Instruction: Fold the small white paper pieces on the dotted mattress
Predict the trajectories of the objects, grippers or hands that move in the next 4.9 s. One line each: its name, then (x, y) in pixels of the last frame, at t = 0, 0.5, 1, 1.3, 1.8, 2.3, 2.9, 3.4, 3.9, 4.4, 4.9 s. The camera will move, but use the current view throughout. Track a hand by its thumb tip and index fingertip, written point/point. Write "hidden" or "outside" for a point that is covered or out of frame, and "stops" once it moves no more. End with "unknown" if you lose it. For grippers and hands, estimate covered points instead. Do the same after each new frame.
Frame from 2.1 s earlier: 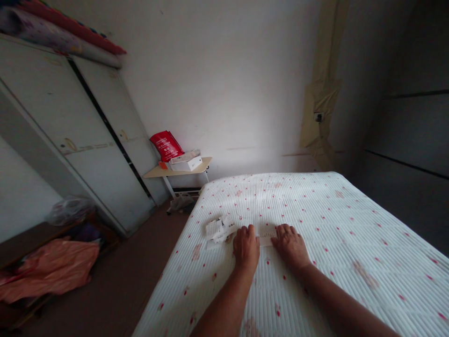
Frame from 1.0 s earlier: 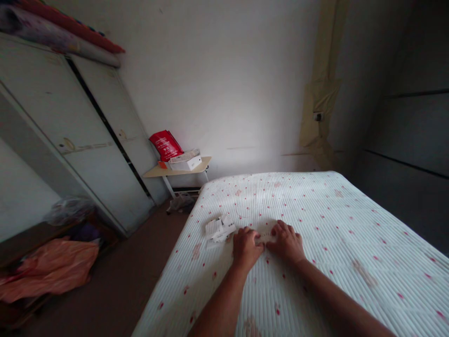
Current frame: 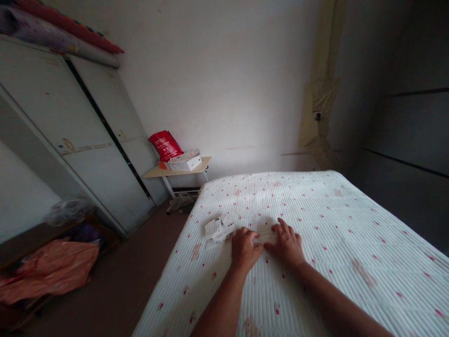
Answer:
left hand: (258, 245)/(258, 237) (257, 245)/(258, 237) (256, 246)/(259, 235) (246, 246)/(251, 235) (263, 267)/(259, 244) (273, 273)/(265, 238) (261, 254)/(252, 231) (258, 250)/(255, 233) (263, 243)/(262, 234) (263, 244)/(253, 225) (261, 243)/(253, 224)
right hand: (271, 242)/(273, 230) (284, 239)/(276, 228) (270, 253)/(263, 236) (273, 255)/(266, 236) (273, 255)/(267, 236) (272, 255)/(267, 235) (274, 243)/(269, 228) (274, 243)/(266, 234) (274, 232)/(279, 234) (274, 233)/(276, 234) (271, 240)/(268, 241)

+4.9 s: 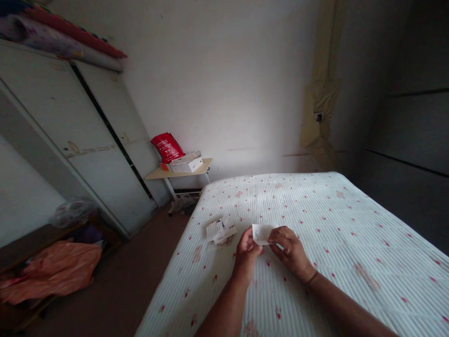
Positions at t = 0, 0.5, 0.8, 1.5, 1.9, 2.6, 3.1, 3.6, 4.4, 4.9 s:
small white paper piece: (262, 235) (262, 236) (262, 236) (262, 233) (265, 233) (266, 243) stops
left hand: (262, 245)/(254, 226) (258, 250)/(262, 242) (257, 248)/(261, 240) (252, 245)/(257, 241) (255, 243)/(258, 242) (260, 248)/(263, 250) (261, 248)/(259, 249) (261, 248)/(258, 248) (261, 249)/(262, 244) (261, 250)/(264, 247)
right hand: (272, 242)/(269, 244) (271, 244)/(268, 245) (271, 243)/(268, 245) (278, 239)/(276, 238) (279, 238)/(280, 240) (274, 244)/(276, 247) (271, 246)/(273, 246) (270, 247)/(270, 245) (267, 249)/(268, 251) (268, 249)/(267, 251)

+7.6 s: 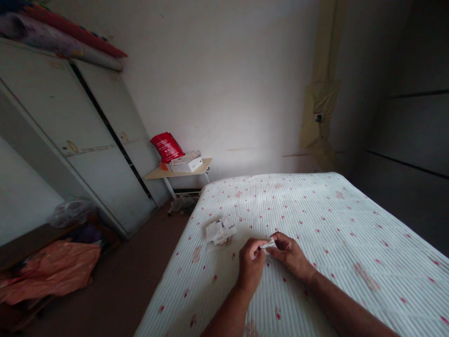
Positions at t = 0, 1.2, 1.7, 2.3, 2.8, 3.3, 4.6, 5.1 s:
small white paper piece: (269, 244) (269, 248) (271, 253) (273, 255) (269, 255) (271, 255) (264, 254) (267, 257)
left hand: (261, 252)/(269, 244) (262, 251)/(266, 241) (264, 250)/(268, 250) (266, 260)/(269, 254) (265, 261)/(267, 252) (264, 262)/(267, 251) (264, 268)/(273, 260) (263, 274)/(271, 265)
right hand: (268, 249)/(271, 247) (269, 247)/(274, 251) (271, 245)/(274, 249) (278, 249)/(276, 244) (275, 255)/(274, 246) (283, 247)/(278, 241) (269, 252)/(265, 238) (268, 246)/(266, 237)

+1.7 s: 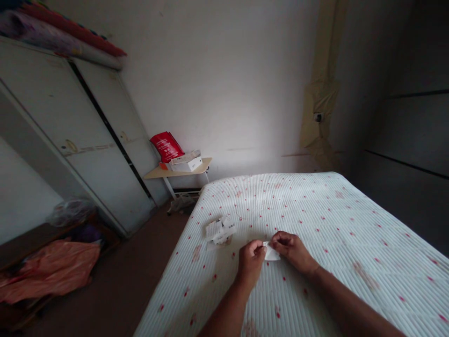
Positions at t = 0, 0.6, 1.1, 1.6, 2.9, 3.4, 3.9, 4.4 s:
left hand: (264, 249)/(268, 249) (266, 260)/(268, 253) (265, 260)/(267, 251) (264, 261)/(266, 250) (264, 267)/(272, 259) (263, 274)/(270, 265) (263, 273)/(270, 266) (266, 260)/(269, 255)
right hand: (271, 244)/(274, 248) (277, 248)/(276, 243) (274, 254)/(274, 246) (283, 246)/(278, 240) (269, 251)/(265, 237) (268, 245)/(266, 236) (267, 250)/(264, 237) (274, 244)/(273, 234)

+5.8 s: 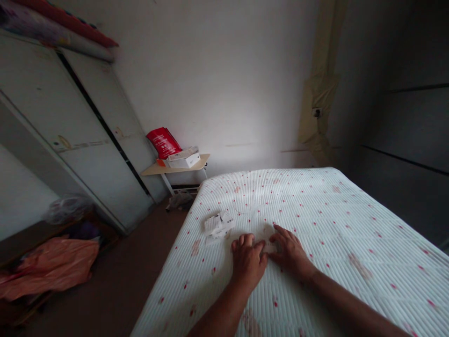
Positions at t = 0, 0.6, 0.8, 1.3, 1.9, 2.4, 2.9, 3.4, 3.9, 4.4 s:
left hand: (265, 254)/(266, 244) (267, 255)/(266, 243) (267, 255)/(266, 243) (266, 255)/(262, 242) (265, 256)/(266, 251) (263, 255)/(267, 250) (260, 244)/(263, 246) (258, 242)/(261, 246) (250, 250)/(256, 236) (256, 242)/(259, 235)
right hand: (276, 253)/(271, 243) (278, 249)/(275, 235) (278, 251)/(275, 235) (278, 252)/(271, 236) (281, 253)/(271, 240) (277, 251)/(274, 249) (272, 245)/(274, 245) (271, 246)/(270, 251) (274, 243)/(270, 245) (275, 242)/(271, 245)

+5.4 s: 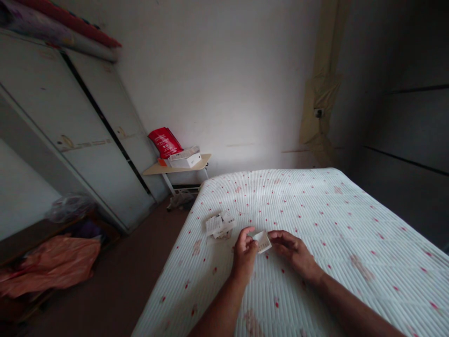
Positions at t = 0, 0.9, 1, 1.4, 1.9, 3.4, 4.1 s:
left hand: (257, 242)/(254, 230) (261, 250)/(260, 246) (261, 250)/(263, 247) (264, 252)/(266, 241) (264, 249)/(263, 240) (263, 248)/(266, 249) (259, 244)/(264, 240)

